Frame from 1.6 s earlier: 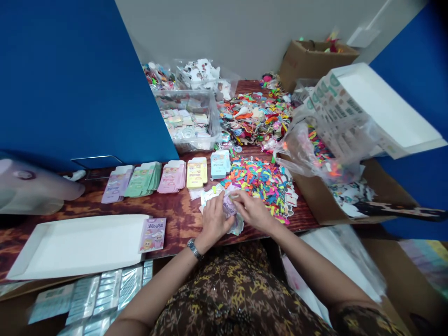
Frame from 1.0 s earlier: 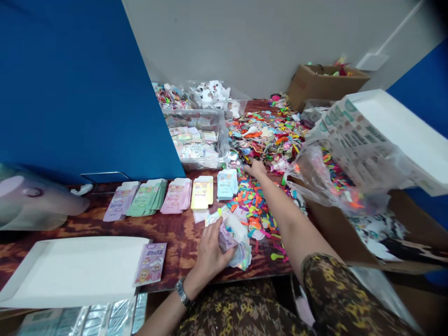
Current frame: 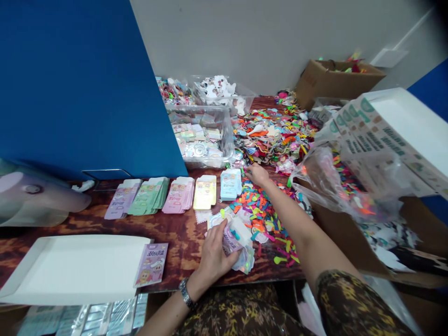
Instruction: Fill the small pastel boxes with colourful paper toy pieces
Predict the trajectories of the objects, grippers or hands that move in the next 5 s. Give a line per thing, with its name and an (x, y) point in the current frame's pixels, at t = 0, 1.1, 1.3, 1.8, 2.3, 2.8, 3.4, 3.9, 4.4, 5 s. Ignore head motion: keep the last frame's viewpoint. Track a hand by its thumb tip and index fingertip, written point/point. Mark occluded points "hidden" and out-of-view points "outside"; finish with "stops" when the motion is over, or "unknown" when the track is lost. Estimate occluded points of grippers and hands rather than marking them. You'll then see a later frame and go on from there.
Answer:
purple printed small box: (232, 237) (225, 234) (223, 241) (216, 246) (211, 253) (193, 260) (165, 271) stops
purple printed small box: hidden hidden hidden hidden hidden hidden (122, 202) (122, 202) (116, 200) (177, 236)
purple printed small box: hidden hidden hidden hidden hidden hidden hidden hidden (128, 190) (154, 204)
teal paper toy piece: (246, 170) (225, 231) (224, 238) hidden hidden hidden hidden hidden hidden hidden
left hand: (236, 247)/(227, 220) (233, 242)/(219, 216) (231, 248)/(221, 225) (224, 252)/(202, 224) (218, 261)/(197, 232) (198, 269)/(177, 240) (133, 210)/(112, 203) (143, 198)/(114, 193) (136, 201)/(100, 196) (190, 240)/(169, 216)
right hand: (246, 174)/(247, 172) (237, 232)/(228, 227) (234, 238)/(223, 223) (221, 244)/(214, 237) (220, 257)/(213, 235) (206, 268)/(202, 240) (203, 266)/(197, 249) (205, 268)/(201, 251) (201, 264)/(194, 248) (187, 244)/(183, 234)

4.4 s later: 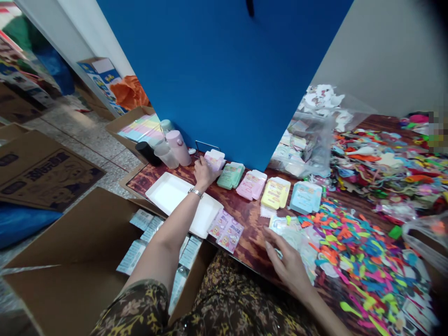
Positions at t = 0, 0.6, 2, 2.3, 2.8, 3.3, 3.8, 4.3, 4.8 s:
purple printed small box: (213, 163) (269, 207) (281, 217) (268, 223) (285, 234) (296, 247) (339, 252) (344, 251) (342, 249)
purple printed small box: (216, 161) (232, 178) stops
left hand: (222, 170)/(203, 157) (269, 217)/(263, 190) (280, 237)/(274, 204) (283, 238)/(274, 205) (293, 259)/(286, 219) (295, 272)/(294, 229) (354, 277)/(338, 260) (363, 271)/(343, 258) (360, 267)/(341, 255)
right hand: (267, 243)/(263, 227) (276, 217)/(271, 209) (292, 224)/(290, 211) (295, 249)/(289, 236) (337, 268)/(342, 257) (327, 263)/(346, 260) (347, 269)/(359, 267) (351, 275)/(352, 269) (346, 266)/(353, 268)

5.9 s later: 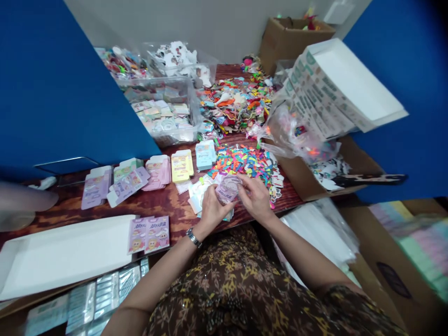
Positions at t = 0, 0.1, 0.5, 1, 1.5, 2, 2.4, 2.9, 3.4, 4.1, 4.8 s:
purple printed small box: (227, 190) (228, 191) (228, 193) (224, 192) (228, 190) (221, 189) (215, 196) (215, 193) (216, 194) (207, 182) (203, 190)
white paper cutout: hidden hidden (280, 180) (263, 175) (246, 179) (224, 184) hidden hidden hidden hidden hidden
bright green toy piece: hidden hidden hidden hidden hidden hidden hidden (228, 141) (227, 139) (220, 142) (200, 181)
left hand: (235, 201)/(220, 187) (233, 201)/(220, 186) (234, 204)/(221, 187) (229, 203)/(216, 188) (227, 201)/(220, 186) (223, 202)/(216, 185) (219, 205)/(207, 187) (218, 204)/(206, 186) (219, 205)/(207, 187) (216, 190)/(202, 178) (214, 197)/(195, 181)
right hand: (240, 186)/(234, 178) (238, 190)/(232, 186) (277, 182)/(278, 174) (263, 176)/(263, 173) (246, 179)/(248, 183) (229, 187)/(222, 185) (220, 143)/(220, 142) (226, 143)/(228, 141) (225, 146)/(228, 142) (214, 151)/(221, 152) (204, 182)/(208, 183)

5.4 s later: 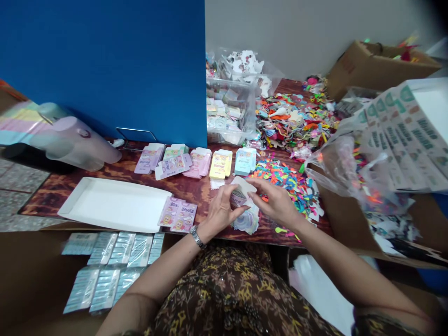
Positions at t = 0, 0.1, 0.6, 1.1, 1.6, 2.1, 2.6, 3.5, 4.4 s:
purple printed small box: (239, 195) (239, 197) (237, 197) (232, 201) (197, 217) (191, 217) stops
purple printed small box: (174, 166) (174, 166) (174, 166) (174, 166) (174, 166) (178, 166) (179, 161) (209, 217) (221, 191)
left hand: (246, 208)/(237, 185) (245, 209)/(235, 186) (243, 207)/(228, 178) (236, 209)/(224, 182) (202, 227)/(207, 205) (181, 181)/(171, 156) (187, 178)/(173, 151) (199, 206)/(225, 203) (228, 202)/(213, 176)
right hand: (251, 194)/(244, 183) (252, 195)/(243, 189) (245, 197)/(238, 194) (240, 206)/(232, 191) (209, 206)/(203, 202) (210, 207)/(205, 201) (213, 198)/(209, 189) (222, 198)/(219, 186) (230, 201)/(224, 190)

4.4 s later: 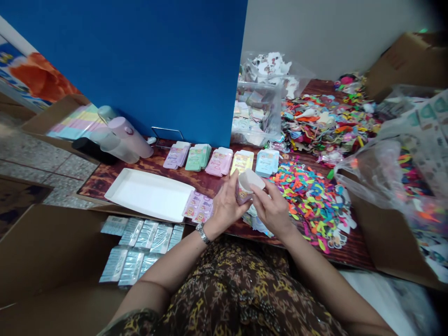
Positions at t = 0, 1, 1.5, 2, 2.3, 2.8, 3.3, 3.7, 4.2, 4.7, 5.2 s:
purple printed small box: (246, 188) (246, 193) (259, 180) (243, 190) (242, 191) (258, 199) (261, 200) (263, 199) (266, 199) (265, 199) (269, 202)
round pale printed paper card: hidden hidden (259, 206) (258, 202) (280, 180) (276, 192) (283, 196) (283, 195) hidden hidden hidden
white paper cutout: hidden hidden hidden hidden hidden hidden hidden hidden (340, 233) (330, 211) (313, 196)
left hand: (250, 200)/(238, 173) (246, 203)/(240, 174) (259, 210)/(237, 170) (253, 204)/(240, 179) (246, 201)/(237, 181) (258, 207)/(254, 188) (261, 211)/(256, 189) (263, 208)/(257, 186) (263, 209)/(257, 186) (263, 209)/(257, 187) (265, 212)/(262, 189)
right hand: (254, 197)/(248, 186) (255, 198)/(247, 184) (268, 185)/(267, 174) (258, 205)/(260, 201) (289, 183)/(288, 180) (276, 194)/(268, 189) (286, 197)/(277, 189) (279, 202)/(272, 195) (338, 234)/(344, 235) (337, 213)/(334, 210) (317, 200)/(315, 202)

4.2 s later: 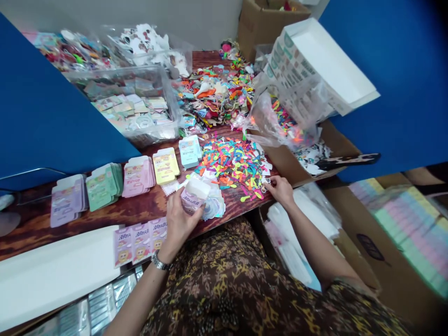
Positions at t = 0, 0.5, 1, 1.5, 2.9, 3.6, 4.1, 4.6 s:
purple printed small box: (194, 197) (193, 197) (201, 197) (203, 194) (199, 198) (201, 199) (198, 198) (185, 194)
white paper cutout: (267, 181) (252, 171) (235, 167) (202, 186) hidden hidden hidden hidden
pale blue paper toy piece: hidden hidden hidden hidden hidden (205, 131) (208, 136) (179, 184)
left hand: (201, 204)/(184, 188) (200, 205)/(184, 188) (205, 205)/(191, 186) (206, 204)/(195, 184) (203, 207)/(189, 188) (205, 208)/(190, 189) (203, 204)/(187, 187) (198, 199)/(179, 184)
right hand: (265, 183)/(270, 181) (256, 170)/(255, 168) (238, 169)/(238, 171) (208, 193)/(201, 194) (207, 143)/(206, 140) (201, 136)/(206, 134) (208, 134)/(211, 132) (182, 185)/(177, 184)

